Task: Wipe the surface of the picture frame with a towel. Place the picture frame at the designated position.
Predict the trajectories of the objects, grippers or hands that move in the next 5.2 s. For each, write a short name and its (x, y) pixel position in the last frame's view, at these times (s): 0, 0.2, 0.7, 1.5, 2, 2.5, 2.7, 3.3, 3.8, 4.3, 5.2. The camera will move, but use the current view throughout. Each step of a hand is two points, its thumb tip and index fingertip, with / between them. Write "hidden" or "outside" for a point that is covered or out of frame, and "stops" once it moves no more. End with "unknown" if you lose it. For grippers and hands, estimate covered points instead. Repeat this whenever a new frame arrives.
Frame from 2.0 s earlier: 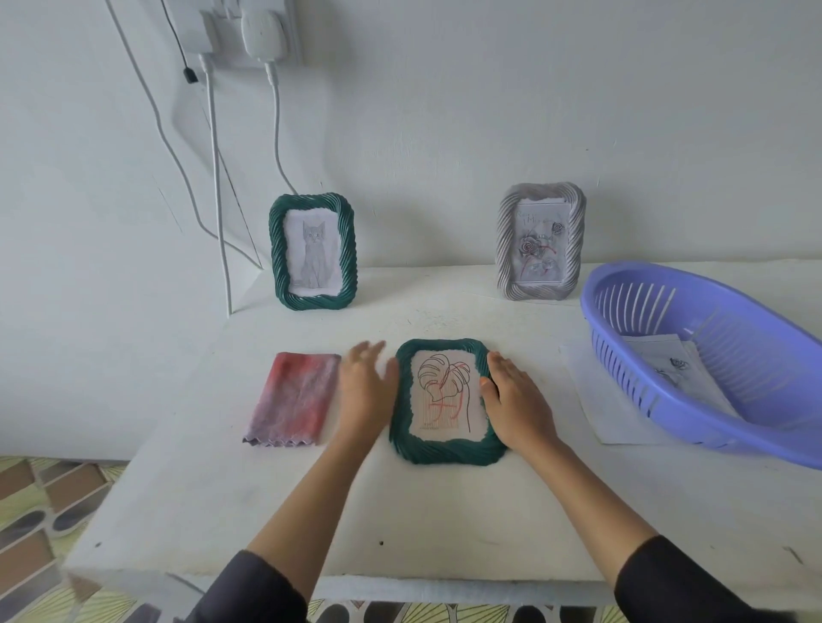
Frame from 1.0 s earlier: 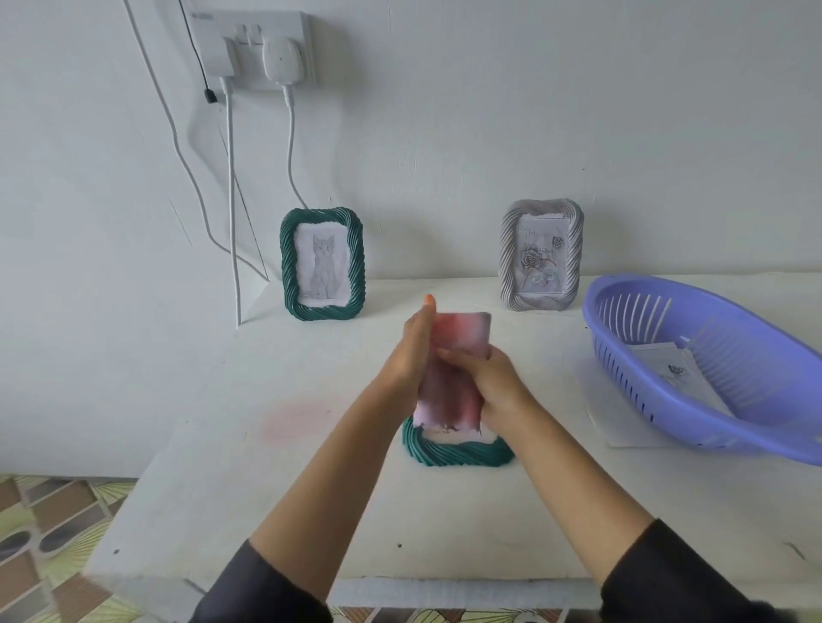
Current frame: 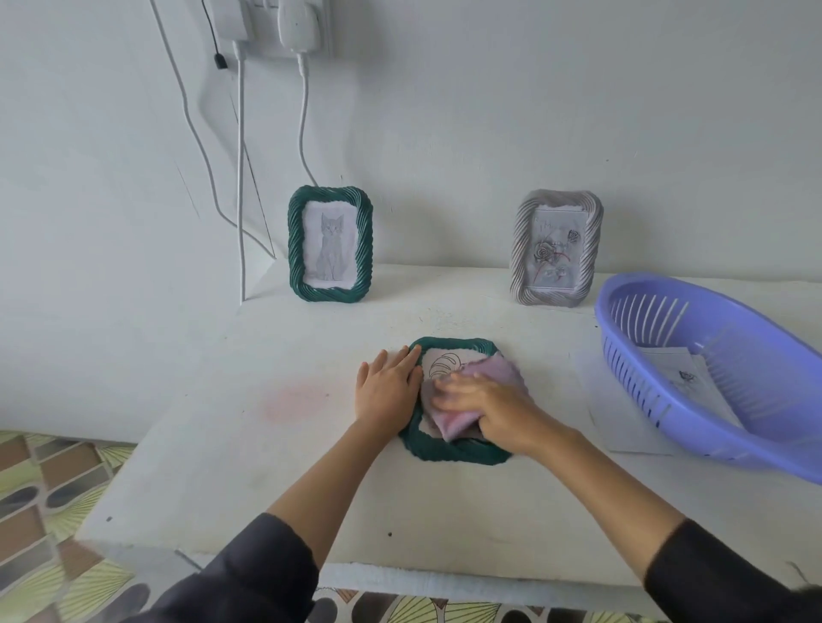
pink and red towel: (475, 396) (498, 400) (496, 377) (468, 361) (308, 384) (298, 387) (286, 383) stops
green picture frame with leaf drawing: (456, 399) (456, 399) (456, 399) (456, 399) (456, 399) (456, 399) (456, 399) (480, 359) (449, 226) (440, 221) (441, 241)
left hand: (414, 364)/(416, 340) (415, 363)/(416, 339) (414, 363)/(415, 340) (450, 324)/(465, 337) (298, 355)/(294, 365) (340, 370)/(319, 342) (358, 357)/(336, 334) (420, 368)/(404, 348) (419, 266)/(408, 246) (413, 257)/(405, 238) (407, 277)/(399, 264)
right hand: (467, 406)/(433, 401) (512, 395)/(472, 394) (520, 372)/(477, 366) (471, 342)/(467, 331) (529, 383)/(527, 363) (508, 390)/(509, 376) (508, 391)/(508, 376) (493, 373)/(488, 356) (473, 265)/(474, 256) (463, 258)/(461, 250) (462, 289)/(471, 270)

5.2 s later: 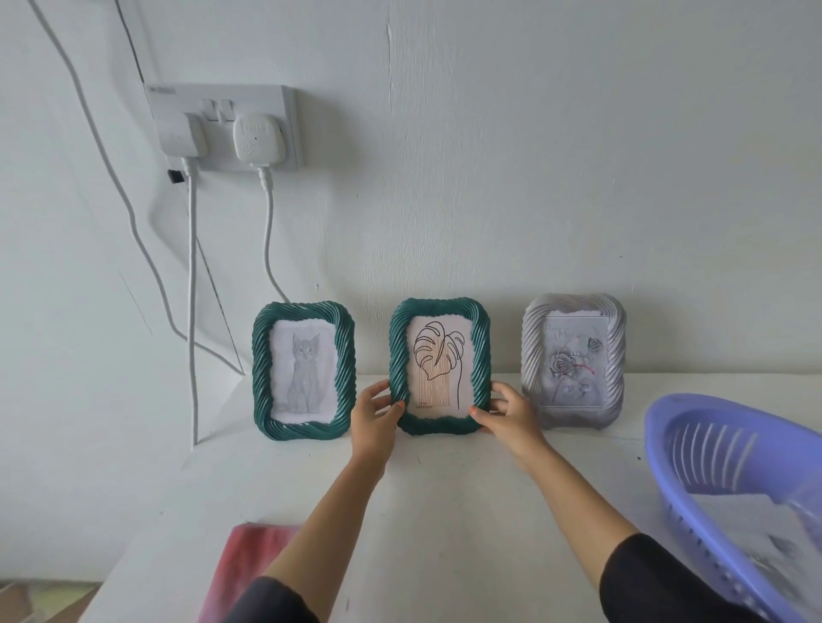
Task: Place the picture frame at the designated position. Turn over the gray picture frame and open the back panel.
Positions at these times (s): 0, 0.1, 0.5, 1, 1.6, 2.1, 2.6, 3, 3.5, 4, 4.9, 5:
gray picture frame: (573, 361) (573, 361) (573, 361) (573, 361) (566, 363) (526, 413) (573, 606) outside stops
brown cardboard back panel: hidden hidden hidden hidden hidden hidden (619, 604) outside outside stops
drawing paper with gray sketch: (573, 361) (573, 361) (573, 361) (573, 361) (570, 363) (531, 415) hidden hidden hidden hidden hidden hidden
left hand: (399, 402)/(389, 383) (399, 402)/(389, 384) (397, 408)/(385, 388) (502, 376)/(490, 335) (523, 383)/(515, 327) (458, 421)/(450, 363) (467, 489)/(464, 469) (449, 526)/(435, 481) (431, 565)/(429, 519) (448, 516)/(451, 509) (428, 524)/(438, 521) (442, 556)/(448, 552)
right hand: (467, 412)/(476, 384) (468, 413)/(477, 386) (465, 432)/(477, 396) (552, 337)/(549, 329) (606, 355)/(607, 317) (583, 397)/(577, 343) (546, 531)/(546, 489) (514, 551)/(501, 520) outside/(507, 591) (536, 520)/(522, 514) (561, 539)/(540, 523) (568, 571)/(550, 558)

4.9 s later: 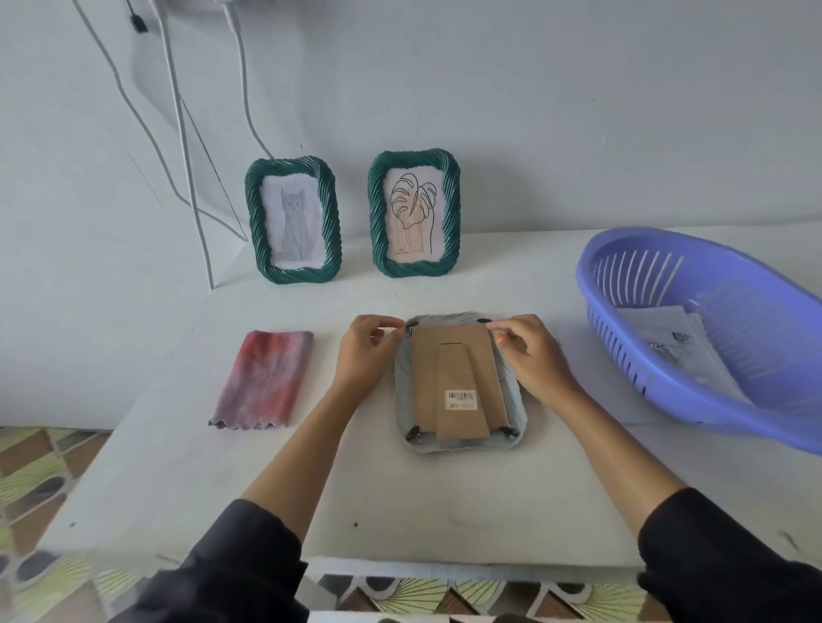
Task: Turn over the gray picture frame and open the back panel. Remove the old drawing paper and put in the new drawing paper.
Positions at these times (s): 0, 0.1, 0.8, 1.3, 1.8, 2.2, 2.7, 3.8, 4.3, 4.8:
brown cardboard back panel: (457, 380) (457, 380) (457, 380) (457, 380) (454, 376) (462, 368) (351, 366) (354, 376) stops
drawing paper with gray sketch: hidden hidden hidden hidden hidden (467, 494) (467, 494) (457, 389) (579, 368) (623, 368)
purple plastic basket: (706, 337) (706, 337) (706, 337) (706, 337) (706, 337) (706, 337) (706, 337) (706, 337) (717, 339) (748, 330)
left hand: (397, 329)/(405, 326) (407, 348)/(411, 345) (421, 454)/(423, 426) (415, 387)/(414, 377) (414, 378)/(418, 371) (428, 373)/(428, 347) (305, 372)/(316, 350) (418, 364)/(412, 361) (530, 359)/(521, 344) (581, 364)/(565, 346)
right hand: (500, 336)/(486, 328) (503, 356)/(491, 350) (494, 449)/(499, 427) (504, 408)/(499, 388) (498, 400)/(498, 374) (502, 395)/(502, 371) (500, 399)/(492, 376) (510, 393)/(509, 360) (656, 347)/(654, 322) (685, 342)/(665, 291)

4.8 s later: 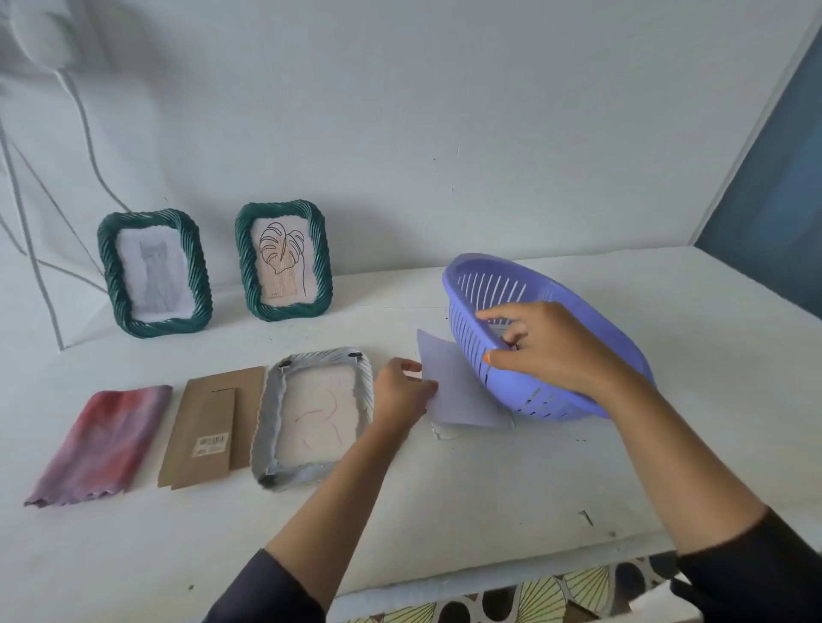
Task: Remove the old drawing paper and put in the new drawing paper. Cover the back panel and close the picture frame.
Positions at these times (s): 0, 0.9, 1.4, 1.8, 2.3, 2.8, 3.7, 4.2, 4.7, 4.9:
brown cardboard back panel: (213, 425) (213, 425) (213, 425) (213, 425) (213, 425) (213, 425) (213, 425) (221, 423) (175, 383) (274, 385)
drawing paper with flower sketch: (495, 370) (510, 366) (520, 364) (377, 322) (280, 408) (271, 419) (249, 440) stops
left hand: (432, 385)/(420, 370) (443, 327)/(419, 307) (427, 319)/(418, 310) (404, 306)/(398, 336) (292, 388)/(286, 378) (289, 412)/(280, 383) (220, 418)/(187, 406) (221, 424)/(183, 398) (188, 374)/(139, 350) (277, 380)/(248, 350)
right hand: (486, 355)/(471, 314) (525, 397)/(547, 377) (571, 358)/(571, 368) (399, 332)/(419, 360) (361, 386)/(361, 369) (349, 408)/(360, 384) (341, 423)/(355, 390) (339, 425)/(353, 392) (342, 408)/(352, 377) (332, 380)/(337, 357)

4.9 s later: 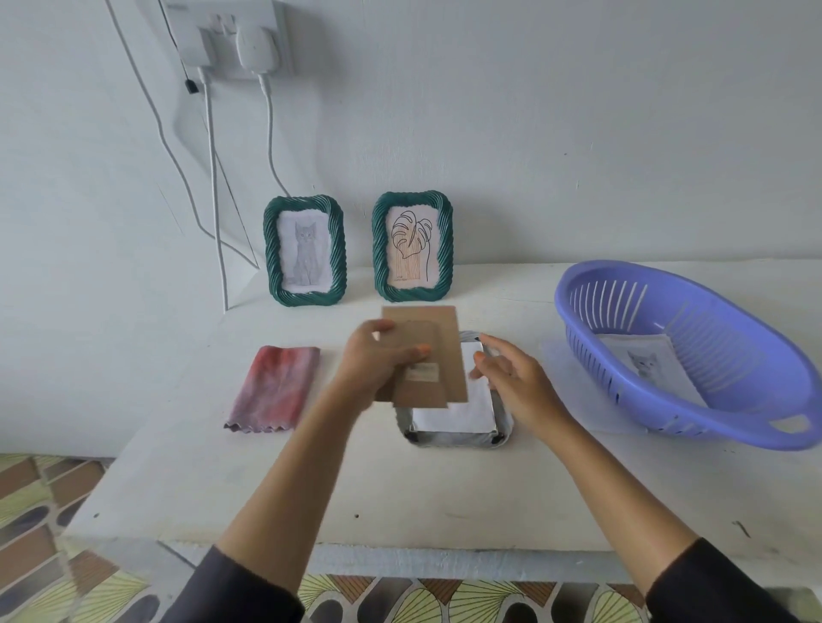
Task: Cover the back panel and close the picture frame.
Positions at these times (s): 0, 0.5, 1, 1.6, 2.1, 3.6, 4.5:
brown cardboard back panel: (421, 356) (457, 378) (458, 383) (456, 384) stops
left hand: (426, 351)/(396, 322) (464, 370)/(428, 351) (464, 372)/(430, 354) (461, 374)/(426, 370) (459, 375)/(421, 372) (421, 437)/(423, 422) (423, 421)/(416, 425)
right hand: (474, 357)/(473, 337) (487, 375)/(476, 358) (487, 378)/(481, 362) (483, 376)/(480, 368) (481, 366)/(484, 367) (486, 433)/(481, 418) (485, 421)/(489, 425)

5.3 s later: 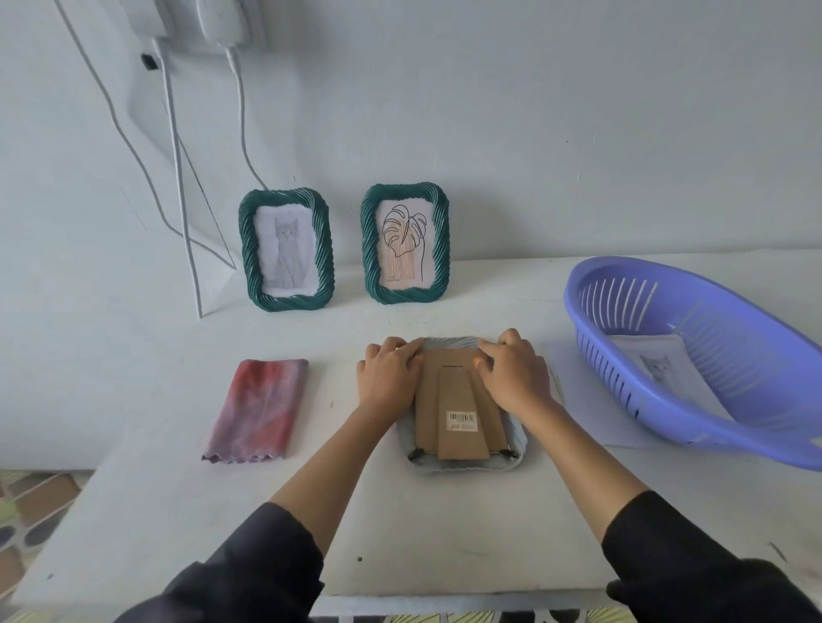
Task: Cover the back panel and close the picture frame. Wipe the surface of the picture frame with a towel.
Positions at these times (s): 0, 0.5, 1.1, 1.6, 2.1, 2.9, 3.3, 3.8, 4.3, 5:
pink and red towel: (258, 410) (258, 410) (258, 410) (258, 410) (258, 410) (258, 410) (273, 410) (396, 387) (436, 338) (451, 402)
gray picture frame: (460, 403) (460, 403) (460, 403) (496, 380) (423, 397) (431, 418) stops
brown cardboard back panel: (459, 402) (459, 402) (459, 402) (491, 377) hidden hidden hidden hidden hidden hidden
drawing paper with flower sketch: hidden hidden hidden hidden (434, 405) (433, 426) stops
left hand: (417, 350)/(420, 335) (417, 352)/(420, 342) (396, 378)/(403, 367) (439, 325)/(444, 313) (381, 367)/(375, 330) (337, 367)/(292, 339) (301, 395)/(241, 374) (394, 330)/(387, 335) (387, 383)/(384, 357) (386, 385)/(385, 359)
right hand: (479, 352)/(479, 335) (481, 349)/(481, 340) (509, 397)/(507, 372) (508, 326)/(500, 308) (467, 371)/(469, 351) (471, 394)/(479, 362) (471, 395)/(480, 363) (401, 345)/(399, 351) (451, 343)/(446, 323) (450, 426)/(398, 410)

